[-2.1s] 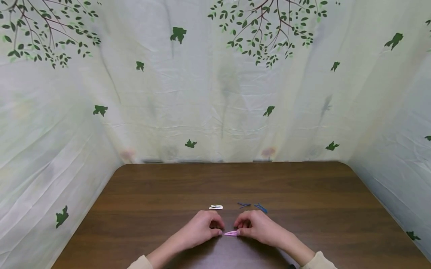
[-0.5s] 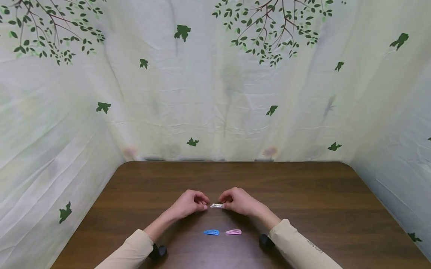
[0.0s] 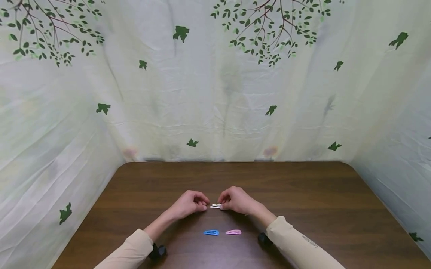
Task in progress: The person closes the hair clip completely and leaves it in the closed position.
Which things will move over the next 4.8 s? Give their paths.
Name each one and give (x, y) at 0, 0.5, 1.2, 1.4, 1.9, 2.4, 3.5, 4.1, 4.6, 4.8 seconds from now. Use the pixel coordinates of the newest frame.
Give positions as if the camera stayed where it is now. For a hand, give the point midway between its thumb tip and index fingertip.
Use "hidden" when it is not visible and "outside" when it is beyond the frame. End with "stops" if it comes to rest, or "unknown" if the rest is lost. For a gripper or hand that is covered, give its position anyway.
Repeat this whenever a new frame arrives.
white snap hair clip: (217, 205) (217, 208) (218, 207) (220, 206) (223, 205) (229, 207) (241, 220) (236, 228) (234, 227) (233, 227)
left hand: (202, 205) (202, 206) (202, 207) (203, 206) (205, 204) (208, 209) (217, 222) (224, 227) stops
right hand: (213, 206) (214, 208) (215, 208) (216, 207) (220, 205) (227, 207) (240, 220) (235, 228) stops

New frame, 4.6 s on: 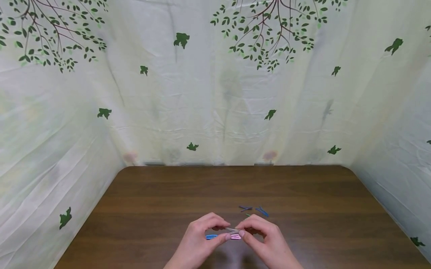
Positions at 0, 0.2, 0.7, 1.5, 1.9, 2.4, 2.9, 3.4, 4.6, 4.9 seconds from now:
white snap hair clip: (234, 230) (233, 230) (233, 230) (232, 229) (233, 228) (236, 229) (236, 231) (239, 231) (253, 230) (253, 231)
left hand: (225, 232) (225, 231) (223, 233) (224, 233) (225, 231) (226, 232) (226, 234) (229, 235) (240, 232) (242, 233)
right hand: (232, 232) (232, 231) (231, 231) (230, 229) (233, 228) (232, 230) (232, 231) (234, 233) (248, 232) (249, 232)

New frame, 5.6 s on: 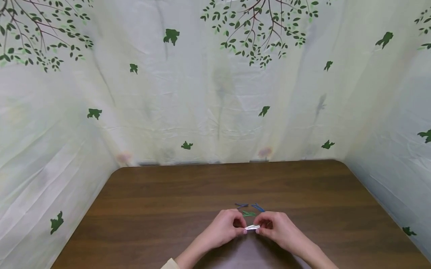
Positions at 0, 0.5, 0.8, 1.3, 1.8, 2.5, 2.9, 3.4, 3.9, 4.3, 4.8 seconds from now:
left hand: (240, 231) (243, 232) (244, 233) (243, 234) (244, 234) (242, 232) (233, 217) (224, 204) stops
right hand: (249, 229) (252, 231) (252, 232) (253, 232) (253, 232) (253, 230) (251, 220) (248, 208) (243, 203) (240, 204) (239, 206)

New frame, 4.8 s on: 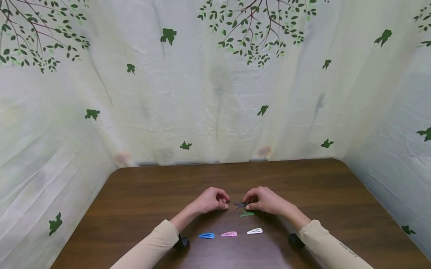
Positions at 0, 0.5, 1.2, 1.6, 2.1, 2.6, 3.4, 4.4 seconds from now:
blue snap hair clip: (241, 205) (240, 204) (240, 201) (238, 199) (237, 198) (233, 206) (231, 223) (227, 229)
left hand: (222, 204) (223, 204) (220, 203) (217, 200) (214, 201) (211, 211) (210, 228) (216, 232)
right hand: (238, 205) (237, 206) (237, 202) (234, 199) (233, 200) (230, 209) (230, 226) (224, 232)

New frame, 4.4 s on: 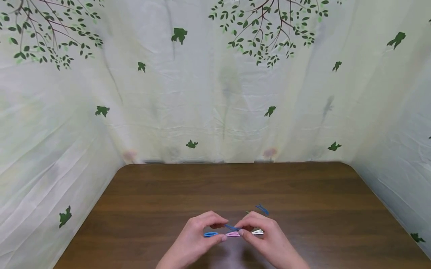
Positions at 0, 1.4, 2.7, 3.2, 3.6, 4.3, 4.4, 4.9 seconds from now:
blue snap hair clip: (234, 228) (229, 231) (228, 225) (229, 226) (227, 227) (219, 240) (217, 242) (213, 246)
left hand: (223, 231) (221, 234) (218, 228) (218, 228) (216, 230) (207, 241) (206, 243) (201, 247)
right hand: (231, 231) (227, 232) (226, 229) (225, 227) (223, 229) (215, 242) (214, 243) (211, 249)

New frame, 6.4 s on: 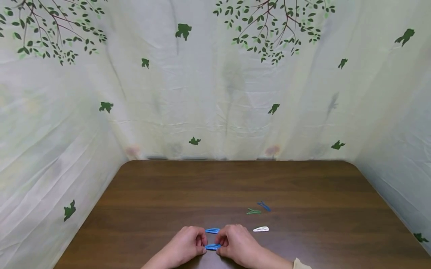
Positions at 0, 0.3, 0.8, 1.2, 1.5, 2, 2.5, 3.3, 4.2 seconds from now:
left hand: (200, 248) (201, 248) (204, 230) (211, 218) (217, 211) (230, 210) (233, 212) (235, 210) (229, 212)
right hand: (210, 249) (212, 247) (224, 234) (238, 224) (248, 216) (255, 212) (253, 212) (250, 213) (247, 211)

